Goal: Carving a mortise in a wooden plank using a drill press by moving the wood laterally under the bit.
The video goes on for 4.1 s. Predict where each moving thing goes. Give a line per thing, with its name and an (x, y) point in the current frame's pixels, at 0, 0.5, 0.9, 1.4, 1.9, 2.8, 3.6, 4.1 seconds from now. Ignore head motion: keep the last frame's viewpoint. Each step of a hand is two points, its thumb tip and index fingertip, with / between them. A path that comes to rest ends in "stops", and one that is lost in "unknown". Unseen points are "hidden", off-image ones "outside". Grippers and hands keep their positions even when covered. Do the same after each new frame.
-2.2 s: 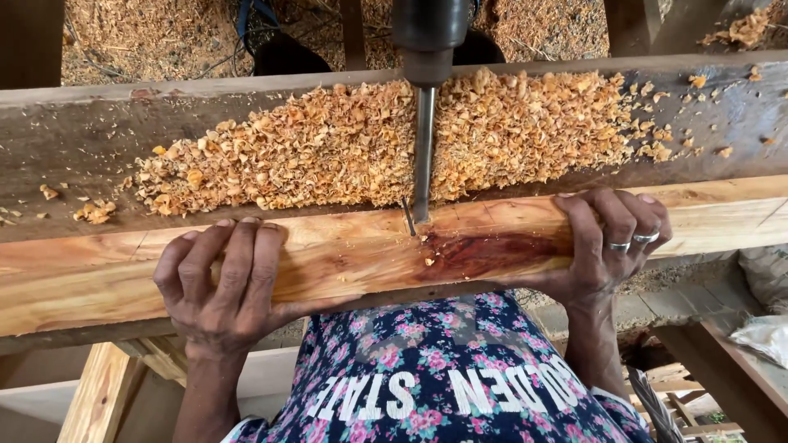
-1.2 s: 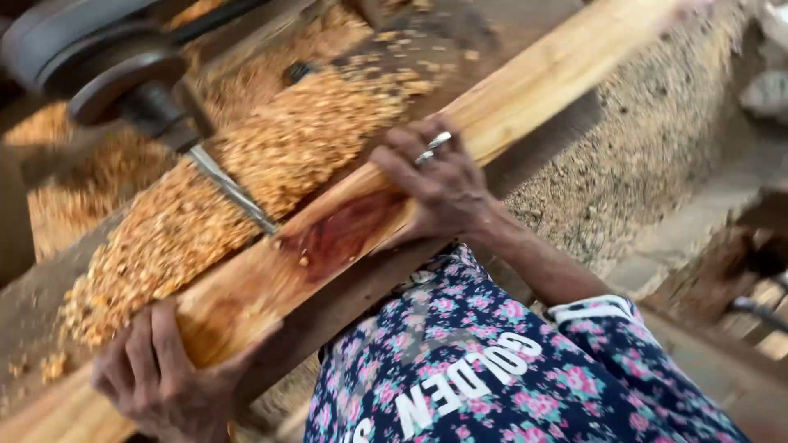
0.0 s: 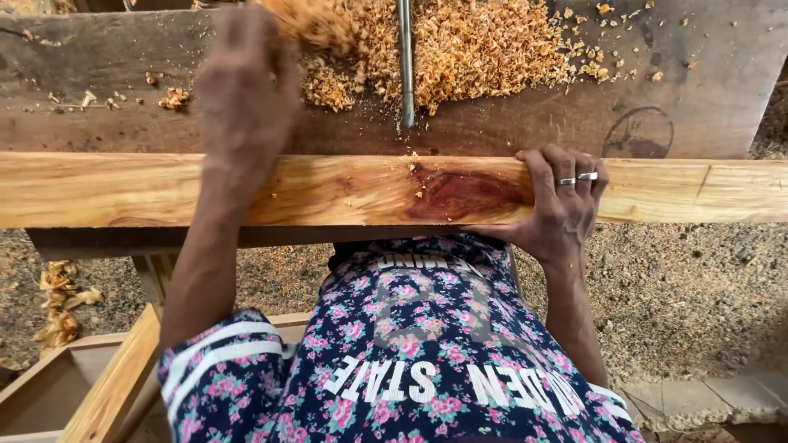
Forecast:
long wooden plank with a dark red knot: (394, 191) (390, 176) (388, 166) (384, 153) (383, 150) (382, 147) (382, 135) (380, 130)
left hand: (287, 42)/(276, 38) (341, 216)/(293, 151) (330, 201)/(285, 154) (328, 189)/(279, 146) (325, 187)/(277, 143) (324, 183)/(276, 135) (283, 130)/(273, 123) (301, 151)/(271, 120)
right hand: (463, 216)/(525, 152) (481, 185)/(538, 129) (488, 164)/(532, 122) (489, 140)/(527, 109) (495, 133)/(527, 107) (481, 138)/(527, 103) (504, 124)/(529, 99) (515, 109)/(528, 89)

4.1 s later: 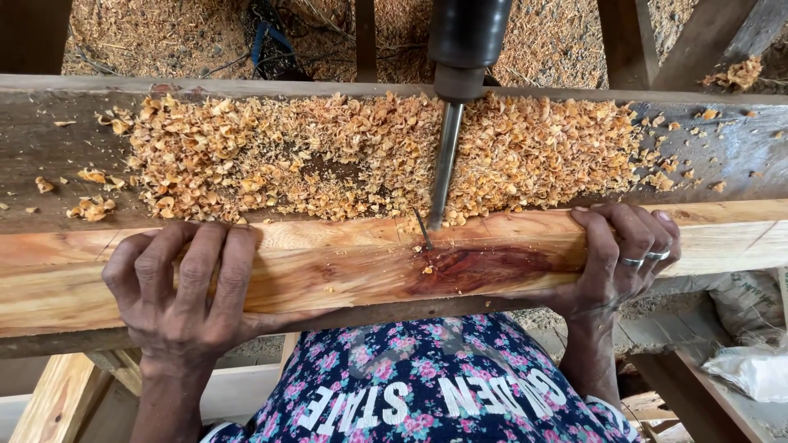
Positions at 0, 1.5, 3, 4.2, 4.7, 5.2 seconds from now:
long wooden plank with a dark red knot: (396, 261) (401, 266) (402, 272) (402, 256) (404, 266) (406, 279)
left hand: (294, 300)/(246, 230) (325, 316)/(245, 232) (320, 315)/(256, 245) (324, 303)/(250, 228) (329, 317)/(250, 230) (325, 320)/(264, 244)
right hand: (564, 247)/(580, 211) (509, 277)/(588, 218) (513, 278)/(578, 224) (557, 249)/(588, 204) (544, 257)/(590, 217) (524, 281)/(579, 234)

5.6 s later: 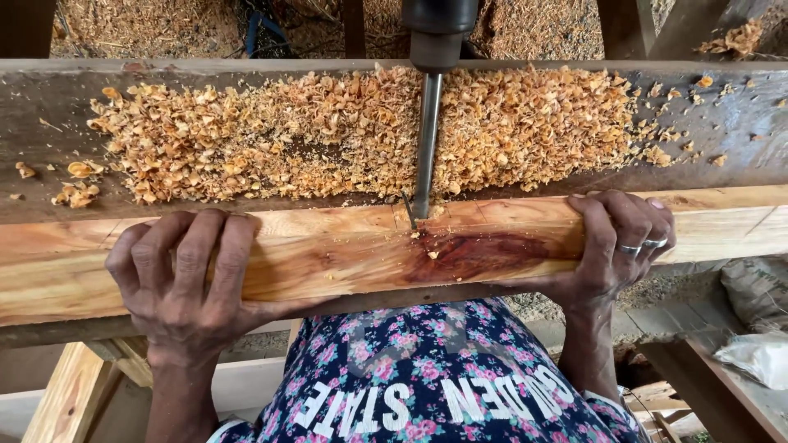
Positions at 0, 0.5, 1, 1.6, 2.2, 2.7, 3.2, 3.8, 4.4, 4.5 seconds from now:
long wooden plank with a dark red knot: (395, 249) (395, 236) (394, 248) (399, 235) (407, 249) (413, 235) (405, 251) (394, 240) (372, 309) (386, 317)
left hand: (306, 294)/(243, 217) (237, 200)/(237, 196) (316, 296)/(243, 220) (282, 267)/(231, 198) (328, 305)/(256, 221) (294, 257)/(254, 195) (326, 305)/(249, 225) (293, 283)/(230, 204) (494, 405)/(492, 343) outside
right hand: (532, 250)/(576, 198) (558, 228)/(582, 183) (504, 257)/(575, 205) (562, 220)/(582, 180) (522, 264)/(589, 199) (558, 247)/(598, 184) (502, 273)/(584, 202) (541, 234)/(583, 180) (465, 329)/(534, 280) (470, 347)/(537, 281)

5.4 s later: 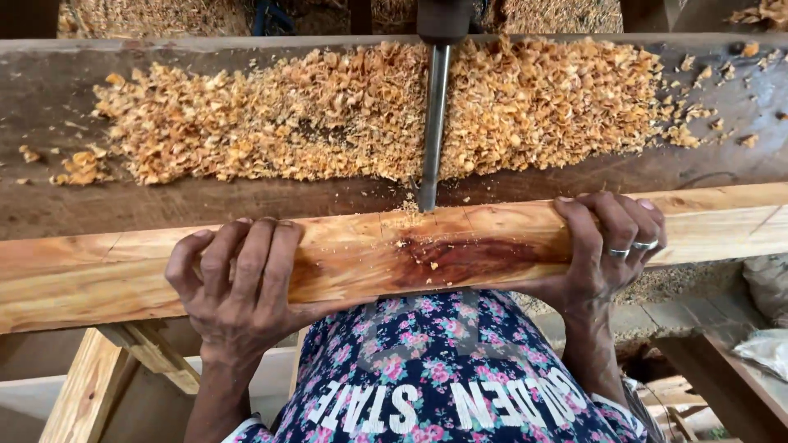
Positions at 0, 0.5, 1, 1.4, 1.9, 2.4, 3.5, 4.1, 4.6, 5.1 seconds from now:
long wooden plank with a dark red knot: (398, 252) (396, 245) (390, 239) (391, 241) (392, 242) (392, 239) (393, 229) (396, 228) (399, 239) (401, 225)
left hand: (357, 300)/(290, 228) (356, 286)/(284, 222) (348, 288)/(282, 218) (336, 276)/(282, 217) (340, 285)/(280, 209) (330, 274)/(283, 207) (350, 283)/(275, 196) (356, 287)/(273, 196) (341, 279)/(274, 203) (353, 275)/(277, 189)
right hand: (501, 269)/(565, 200) (496, 254)/(563, 195) (544, 223)/(561, 184) (515, 243)/(560, 187) (514, 253)/(562, 187) (501, 262)/(565, 182) (533, 231)/(567, 169) (525, 225)/(574, 167) (521, 241)/(567, 177) (516, 240)/(575, 166)

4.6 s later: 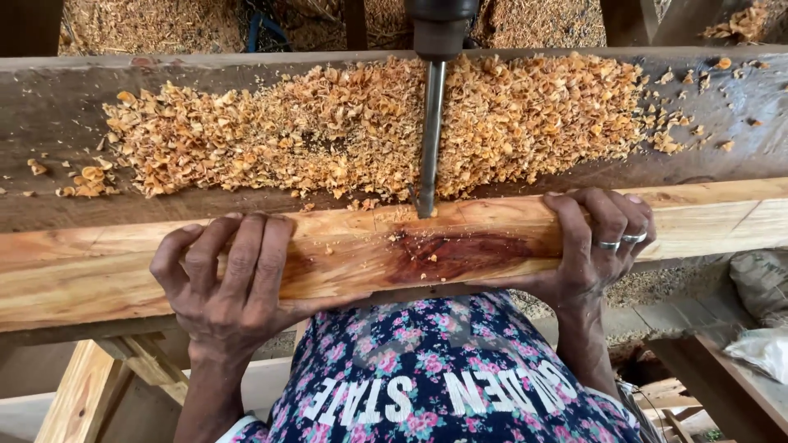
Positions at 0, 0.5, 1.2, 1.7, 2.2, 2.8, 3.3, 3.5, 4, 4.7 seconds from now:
long wooden plank with a dark red knot: (396, 249) (398, 235) (400, 229) (400, 248) (403, 258) (403, 248) (405, 243) (406, 242) (407, 233) (405, 250)
left hand: (342, 288)/(276, 217) (353, 284)/(279, 203) (328, 272)/(274, 197) (352, 305)/(282, 219) (337, 284)/(290, 230) (342, 294)/(292, 223) (355, 289)/(289, 215) (352, 295)/(289, 215) (342, 277)/(286, 203) (355, 299)/(288, 226)
right hand: (512, 248)/(554, 188) (508, 248)/(561, 177) (520, 239)/(563, 169) (499, 245)/(560, 191) (483, 277)/(553, 208) (491, 268)/(558, 197) (503, 256)/(560, 194) (512, 247)/(561, 189) (530, 240)/(566, 178) (495, 270)/(555, 199)

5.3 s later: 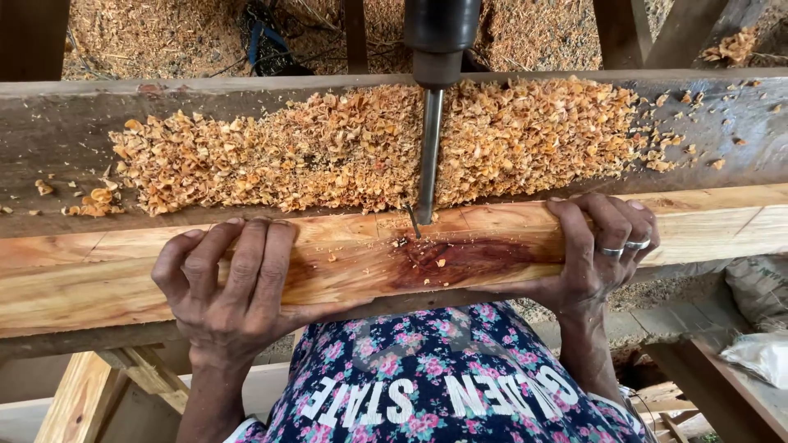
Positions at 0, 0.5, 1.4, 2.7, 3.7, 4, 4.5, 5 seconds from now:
long wooden plank with a dark red knot: (404, 253) (402, 247) (409, 302) (398, 300) (379, 326) (394, 370) (399, 352) (397, 364)
left hand: (356, 303)/(289, 227) (348, 292)/(278, 209) (384, 353)/(307, 284) (324, 232)/(354, 243) (353, 390)/(284, 333) (351, 359)/(288, 379) (425, 397)/(428, 395) (362, 356)/(325, 368)
right hand: (490, 277)/(556, 201) (488, 269)/(566, 190) (472, 314)/(548, 259) (462, 327)/(537, 291) (460, 328)/(531, 284) (459, 388)/(540, 380) (479, 377)/(532, 372) (478, 391)/(534, 364)

